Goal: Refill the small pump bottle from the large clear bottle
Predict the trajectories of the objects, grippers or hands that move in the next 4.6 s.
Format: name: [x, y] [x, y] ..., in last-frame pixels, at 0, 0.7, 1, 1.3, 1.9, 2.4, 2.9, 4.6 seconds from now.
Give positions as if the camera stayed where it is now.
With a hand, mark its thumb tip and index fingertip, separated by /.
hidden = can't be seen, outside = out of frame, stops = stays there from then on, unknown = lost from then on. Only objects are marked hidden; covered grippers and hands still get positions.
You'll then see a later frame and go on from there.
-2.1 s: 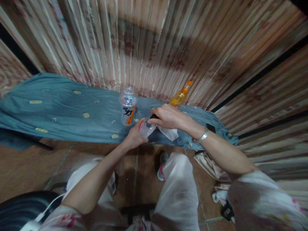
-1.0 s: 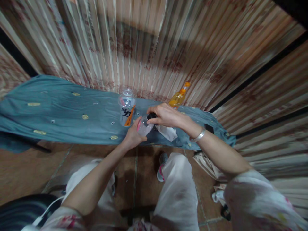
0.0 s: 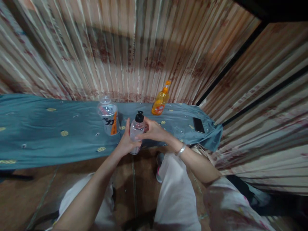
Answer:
small pump bottle with black pump: [137, 132] [164, 111] [163, 110] [164, 116] [173, 117] [164, 108] [163, 109] [161, 111]
white tissue: [159, 134] [159, 134] [159, 134] [159, 134] [159, 134] [159, 134] [159, 134] [145, 127]
left hand: [143, 142]/[129, 116] [161, 129]/[156, 116] [158, 124]/[155, 114] [151, 119]/[148, 115] [155, 123]/[153, 119] [158, 122]/[159, 112] [158, 123]/[159, 112] unknown
right hand: [133, 140]/[135, 124] [162, 109]/[168, 103] [161, 109]/[167, 103] [160, 119]/[163, 110] [169, 119]/[173, 113] [161, 107]/[167, 102] [158, 108]/[166, 102] [144, 125]/[144, 127]

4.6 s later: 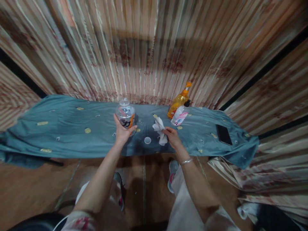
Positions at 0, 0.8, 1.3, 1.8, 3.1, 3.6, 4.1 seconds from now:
large clear bottle with orange label: hidden [127, 125] [130, 125] [130, 122] [133, 122] [113, 119] [107, 120]
white tissue: [160, 130] [121, 107] [132, 115] [132, 108] hidden [128, 133] hidden
right hand: [160, 129]/[159, 131] [128, 121]/[123, 111] [128, 111]/[129, 116] [136, 109]/[135, 110] unknown

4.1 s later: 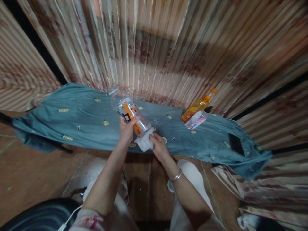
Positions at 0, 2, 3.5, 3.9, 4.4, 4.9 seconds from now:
large clear bottle with orange label: [130, 114] [141, 122] [154, 122] [155, 124] stops
white tissue: hidden [162, 131] [182, 137] stops
white bottle cap: [164, 140] hidden [168, 111] [169, 115] [171, 118] [172, 120]
left hand: [138, 116]/[129, 114] [142, 120]/[138, 116] [156, 133]/[148, 119] [156, 134]/[149, 120] stops

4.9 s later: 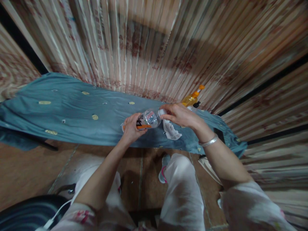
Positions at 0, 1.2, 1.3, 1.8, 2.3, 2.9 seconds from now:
large clear bottle with orange label: [145, 121] [144, 120] [145, 121] [143, 120] [139, 109] [144, 109]
white bottle cap: [162, 114] [161, 113] [161, 114] [160, 112] [147, 96] [147, 90]
left hand: [145, 130]/[142, 115] [144, 129]/[142, 115] [144, 129]/[142, 115] [143, 128]/[140, 114] [143, 122]/[130, 103] [142, 121]/[128, 104]
right hand: [159, 116]/[160, 116] [157, 117]/[157, 107] [157, 117]/[158, 107] [155, 113]/[160, 115] [142, 99]/[146, 96] [144, 95]/[146, 89]

